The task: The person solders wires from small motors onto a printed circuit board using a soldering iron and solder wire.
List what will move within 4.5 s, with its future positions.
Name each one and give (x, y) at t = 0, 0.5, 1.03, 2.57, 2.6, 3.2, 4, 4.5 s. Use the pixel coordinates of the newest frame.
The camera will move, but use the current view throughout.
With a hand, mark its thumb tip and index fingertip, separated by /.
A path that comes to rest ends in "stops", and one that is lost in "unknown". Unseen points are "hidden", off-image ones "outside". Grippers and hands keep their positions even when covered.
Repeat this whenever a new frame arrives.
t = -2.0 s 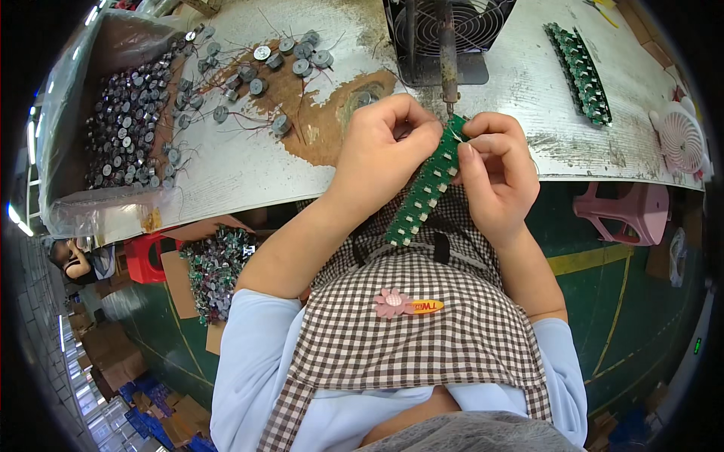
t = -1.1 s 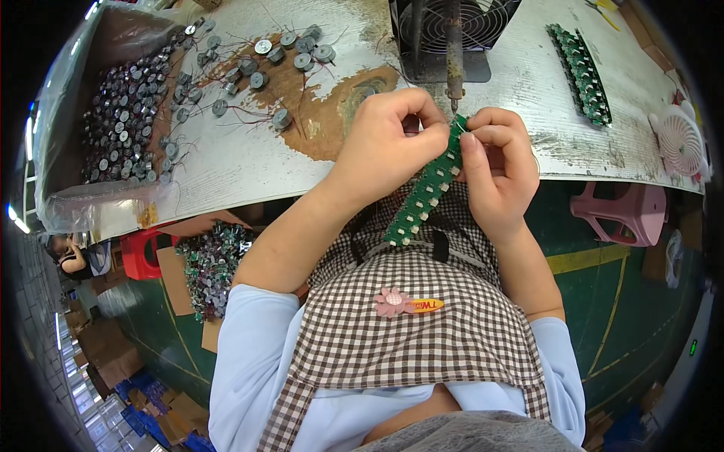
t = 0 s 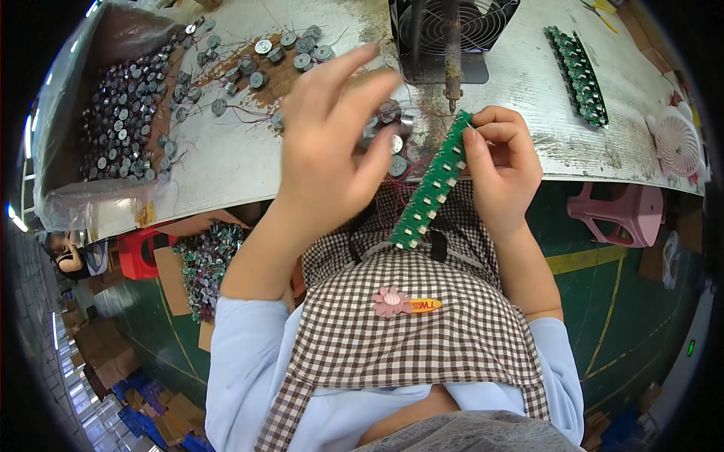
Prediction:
green circuit board strip: (433, 183) (383, 175) (349, 154) (334, 132) (328, 121) (321, 182) hidden hidden
green circuit board strip: hidden hidden hidden hidden hidden hidden (578, 73) (499, 128)
left hand: (380, 125)/(392, 82) (328, 140)/(339, 132) (331, 136)/(352, 139) (316, 142)/(343, 133) (316, 141)/(346, 128) (332, 223)/(350, 222) (158, 232)/(141, 235) (489, 170)/(497, 178)
right hand: (467, 132)/(479, 133) (460, 169)/(459, 151) (351, 172)/(354, 173) (350, 145)/(361, 146) (359, 131)/(369, 134) (357, 163)/(357, 162) (584, 113)/(594, 105) (541, 176)/(541, 172)

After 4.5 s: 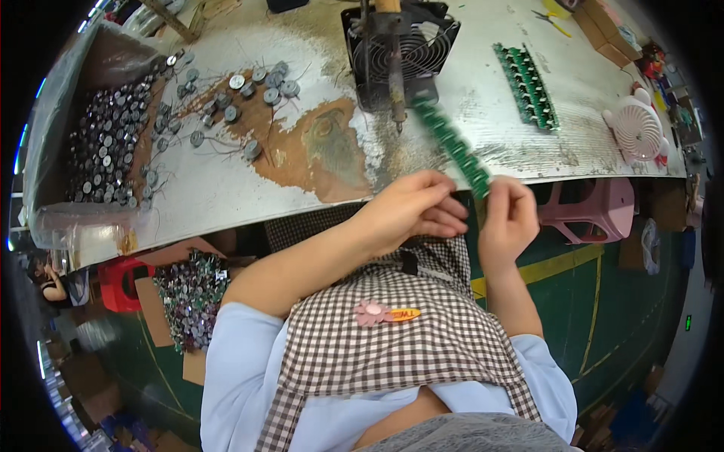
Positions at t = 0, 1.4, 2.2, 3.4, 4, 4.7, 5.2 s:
green circuit board strip: (452, 145) (456, 140) (453, 115) (445, 114) stops
bunch of small silver motors: hidden hidden (155, 111) (222, 121) (237, 130) (221, 128) (239, 97)
left hand: (446, 184)/(455, 191) (180, 86)/(160, 79) (176, 110)/(163, 96) (164, 75)/(168, 61) (235, 83)/(235, 68) (278, 185)/(228, 140) (246, 122)/(231, 77)
right hand: (496, 184)/(496, 180) (488, 171)/(481, 181) (480, 131)/(466, 134) (460, 139)/(457, 137) (450, 136)/(447, 136) (451, 135)/(448, 133) (451, 140)/(453, 147)

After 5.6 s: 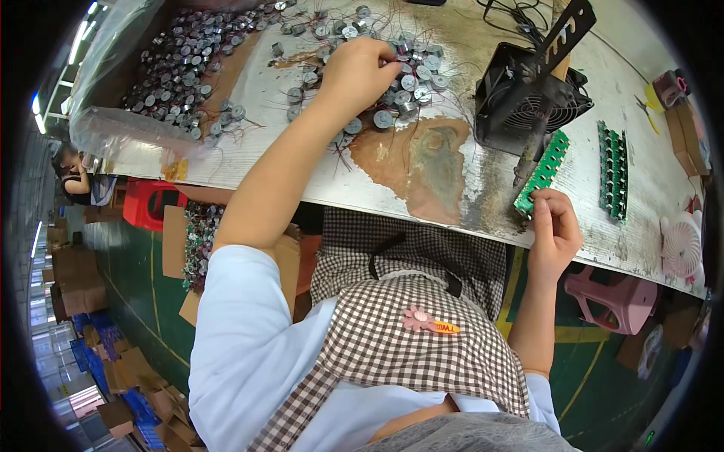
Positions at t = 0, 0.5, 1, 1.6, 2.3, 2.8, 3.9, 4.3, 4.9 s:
green circuit board strip: (542, 173) (550, 175) (549, 172) (553, 162) (551, 168) (560, 158) (546, 182) (540, 194) (541, 180)
thin solder wire: hidden hidden (517, 220) (520, 203) (517, 211) (519, 202) hidden hidden (512, 204)
small silver wired motor: hidden (404, 95) (441, 238) (451, 236) hidden hidden hidden (474, 137) (474, 137)
left hand: (398, 66)/(389, 56) (409, 48)/(407, 48) (488, 198)/(487, 195) (501, 192)/(497, 186) (497, 199)/(493, 195) (502, 192)/(498, 190) (494, 202)/(487, 198) (400, 131)/(429, 115) (465, 161)/(472, 163)
right hand: (540, 201)/(538, 208) (546, 208)/(545, 212) (517, 221)/(525, 221) (522, 207)/(529, 206) (518, 219)/(523, 217) (520, 206)/(528, 206) (518, 221)/(525, 220) (534, 214)/(533, 215) (514, 209)/(521, 208)

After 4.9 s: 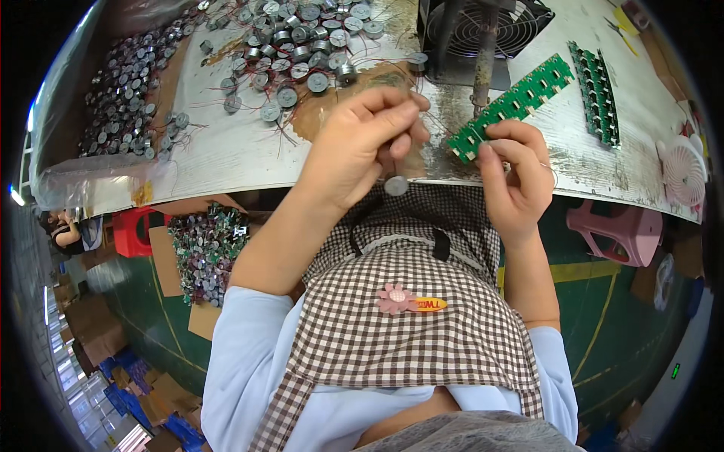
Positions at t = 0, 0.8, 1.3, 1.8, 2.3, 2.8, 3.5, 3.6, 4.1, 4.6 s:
green circuit board strip: (510, 107) (514, 103) (516, 110) (513, 101) (506, 118) (499, 132) (500, 118) stops
small silver wired motor: (396, 185) hidden hidden hidden hidden (390, 105) stops
small silver wired motor: hidden hidden hidden hidden hidden hidden hidden (382, 172) (402, 161) hidden
left hand: (411, 103)/(422, 104) (458, 134)/(451, 134) (458, 140)/(453, 140) (462, 122)/(451, 124) (461, 136)/(450, 136) (354, 53)/(368, 38) (377, 74)/(376, 58) (407, 100)/(405, 95) (423, 102)/(431, 93) (457, 134)/(449, 133)
right hand: (485, 146)/(493, 144) (488, 148)/(496, 149) (485, 157)/(495, 157) (484, 139)/(495, 142) (489, 152)/(498, 153) (505, 146)/(506, 151) (489, 148)/(498, 149) stops

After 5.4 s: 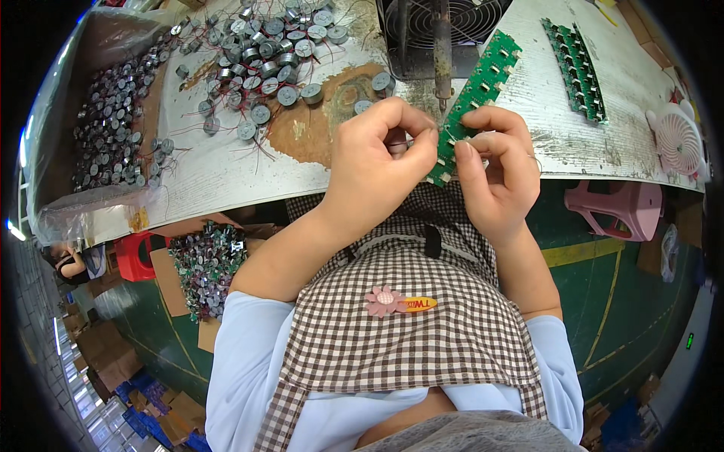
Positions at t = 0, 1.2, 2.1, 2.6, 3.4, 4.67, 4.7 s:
green circuit board strip: (474, 105) (470, 95) (470, 98) (466, 106) (468, 118) (456, 114) (456, 114)
thin solder wire: (454, 138) (453, 122) (451, 129) (451, 128) hidden (461, 133) (461, 133)
left hand: (430, 134)/(425, 134) (435, 123)/(427, 124) (432, 132)/(424, 131) (434, 125)/(424, 126) (375, 64)/(348, 31) (418, 123)/(411, 125) (421, 125)/(413, 127)
right hand: (460, 142)/(469, 141) (460, 130)/(469, 129) (456, 135)/(465, 134) (456, 136)/(465, 135) (497, 121)/(495, 124) (459, 136)/(469, 133) (460, 137)/(471, 135)

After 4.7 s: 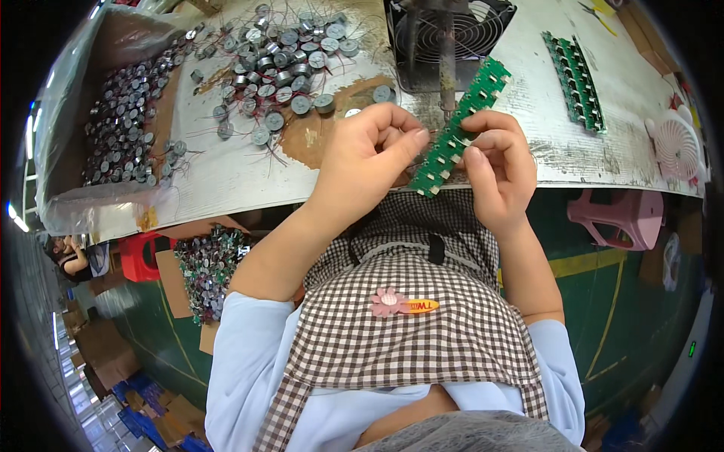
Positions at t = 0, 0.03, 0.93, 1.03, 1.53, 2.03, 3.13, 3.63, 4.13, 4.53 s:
green circuit board strip: (460, 127) (460, 127) (463, 128) (464, 131) (462, 125) (467, 144) (455, 148) (453, 138) stops
small silver wired motor: hidden hidden hidden hidden hidden hidden (241, 10) (366, 191) hidden hidden
left hand: (425, 135)/(418, 137) (428, 137)/(419, 138) (432, 147)/(425, 142) (433, 148)/(429, 143) (438, 130)/(429, 130) (436, 137)/(430, 125) outside (411, 134)/(409, 136) (436, 138)/(431, 135) (434, 136)/(435, 135)
right hand: (463, 148)/(472, 145) (464, 149)/(474, 146) (458, 154)/(467, 150) (463, 156)/(471, 153) (459, 139)/(468, 137) (489, 138)/(492, 137) (483, 135)/(482, 138) (460, 143)/(470, 140) stops

